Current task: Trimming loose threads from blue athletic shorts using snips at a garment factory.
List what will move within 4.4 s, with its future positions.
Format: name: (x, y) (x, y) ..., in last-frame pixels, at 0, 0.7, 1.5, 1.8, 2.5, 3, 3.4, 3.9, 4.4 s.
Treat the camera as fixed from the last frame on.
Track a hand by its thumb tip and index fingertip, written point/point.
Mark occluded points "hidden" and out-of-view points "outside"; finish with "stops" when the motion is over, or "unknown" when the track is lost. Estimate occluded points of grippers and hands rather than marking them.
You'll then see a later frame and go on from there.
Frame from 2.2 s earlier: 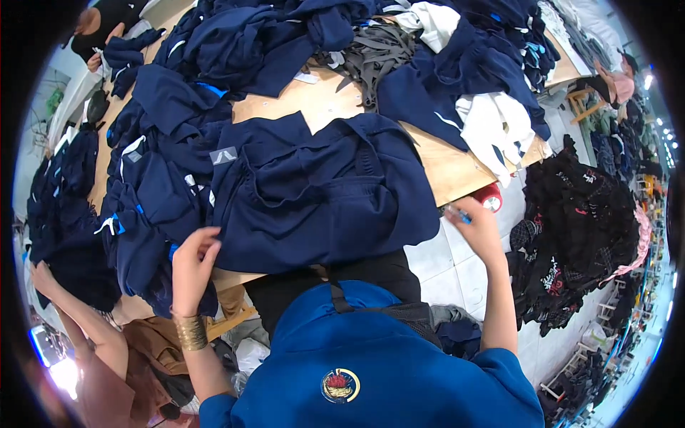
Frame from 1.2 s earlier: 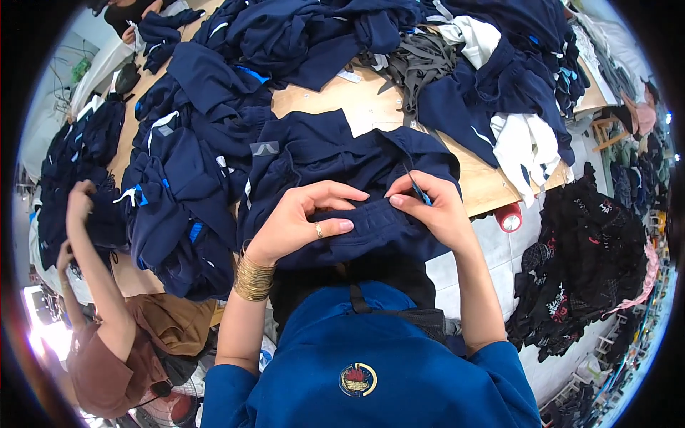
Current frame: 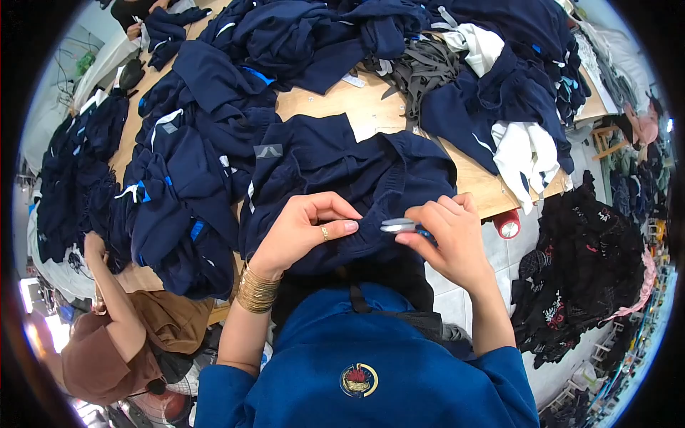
navy blue athletic shorts: (351, 187) (352, 189) (350, 190) (352, 190) (351, 188) (348, 192) (352, 192) (349, 194) (353, 207)
blue-handled thread snips: (405, 226) (386, 229) (391, 228) (388, 227) (386, 231) (425, 209) (414, 256) (426, 217) (444, 205)
left hand: (354, 226)/(357, 216) (358, 225)/(363, 226) (355, 228)/(360, 221) (354, 228)/(359, 222) (359, 229)/(364, 228) (347, 225)/(350, 226) (348, 224)/(353, 220) (351, 249)/(361, 228) (298, 238)/(288, 229)
right hand: (399, 241)/(410, 224) (385, 238)/(397, 224) (386, 236)/(397, 222) (386, 236)/(396, 221) (383, 242)/(394, 227) (406, 228)/(413, 207) (401, 232)/(404, 228) (399, 229)/(390, 196) (429, 215)/(451, 211)

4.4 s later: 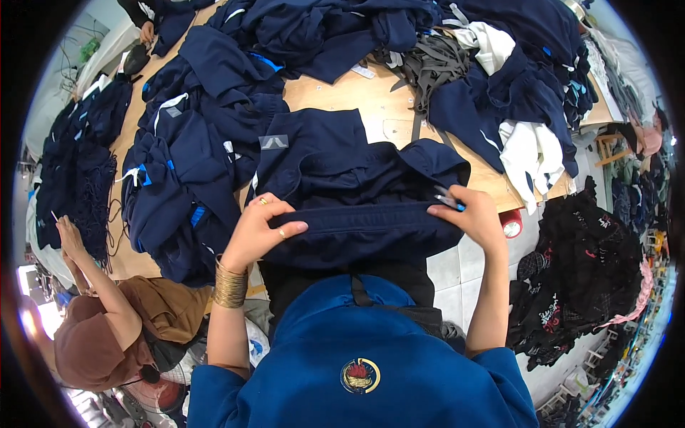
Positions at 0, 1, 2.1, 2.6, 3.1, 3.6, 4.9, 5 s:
navy blue athletic shorts: (359, 198) (418, 229) (436, 212) (469, 241) (424, 227) (395, 129) (375, 166) (375, 162)
blue-handled thread snips: (449, 200) (610, 203) (658, 198) (667, 224) (661, 199) hidden (460, 183) (454, 179)
left hand: (302, 227)/(291, 219) (214, 163)/(196, 174) (207, 126)/(180, 144) (142, 100)/(152, 119) (145, 96)/(136, 132) outside (315, 183)/(310, 182) (316, 175)/(312, 175)
right hand: (434, 209)/(456, 207) (586, 208)/(587, 205) (633, 195)/(632, 184) (651, 213)/(651, 208) (643, 188)/(644, 184) (620, 59)/(622, 75) (446, 183)/(455, 185) (449, 176)/(458, 178)

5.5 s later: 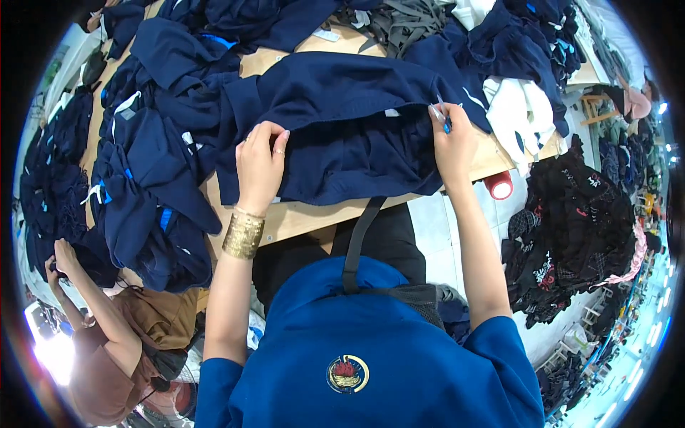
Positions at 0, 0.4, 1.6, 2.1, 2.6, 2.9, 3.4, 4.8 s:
blue-handled thread snips: (443, 118) (376, 239) (415, 298) (417, 307) (431, 300) (435, 302) (440, 298) (471, 242)
left hand: (286, 133)/(281, 133) (320, 233)/(319, 231) (381, 303)/(395, 288) (394, 315)/(409, 308) (407, 333)/(420, 326) (403, 330)/(409, 328) (391, 329)/(397, 330) (423, 327)/(414, 325)
right hand: (433, 114)/(438, 110) (381, 234)/(364, 225) (400, 317)/(398, 311) (405, 327)/(406, 326) (413, 323)/(418, 316) (412, 328)/(423, 311) (417, 309)/(429, 303) (458, 242)/(455, 242)

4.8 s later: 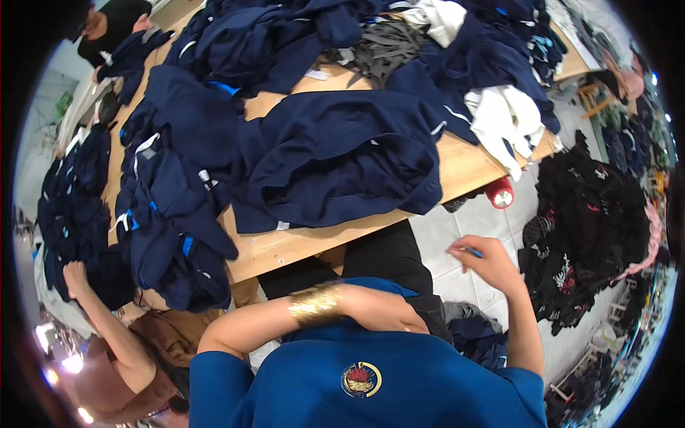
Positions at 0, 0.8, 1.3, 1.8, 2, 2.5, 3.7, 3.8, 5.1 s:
navy blue athletic shorts: (337, 160) (336, 158) (335, 171) (342, 172) (343, 173) (340, 174) (338, 178) stops
blue-handled thread snips: (470, 251) (447, 128) (512, 128) (444, 140) (408, 159) (397, 192) (377, 211) (380, 210) (366, 223)
left hand: (424, 335)/(419, 335) (240, 182)/(251, 184) (209, 194)/(220, 197) (284, 200)/(281, 189) (315, 189)/(310, 173) (311, 200)/(314, 196) (315, 215)/(330, 213) (315, 215)/(329, 214) (328, 224)/(342, 219)
right hand: (457, 252)/(454, 253) (429, 135)/(429, 138) (486, 124)/(484, 123) (438, 143)/(441, 139) (403, 158)/(405, 150) (386, 205)/(392, 177) (362, 234)/(359, 191) (363, 233)/(360, 188) (364, 235)/(373, 212)

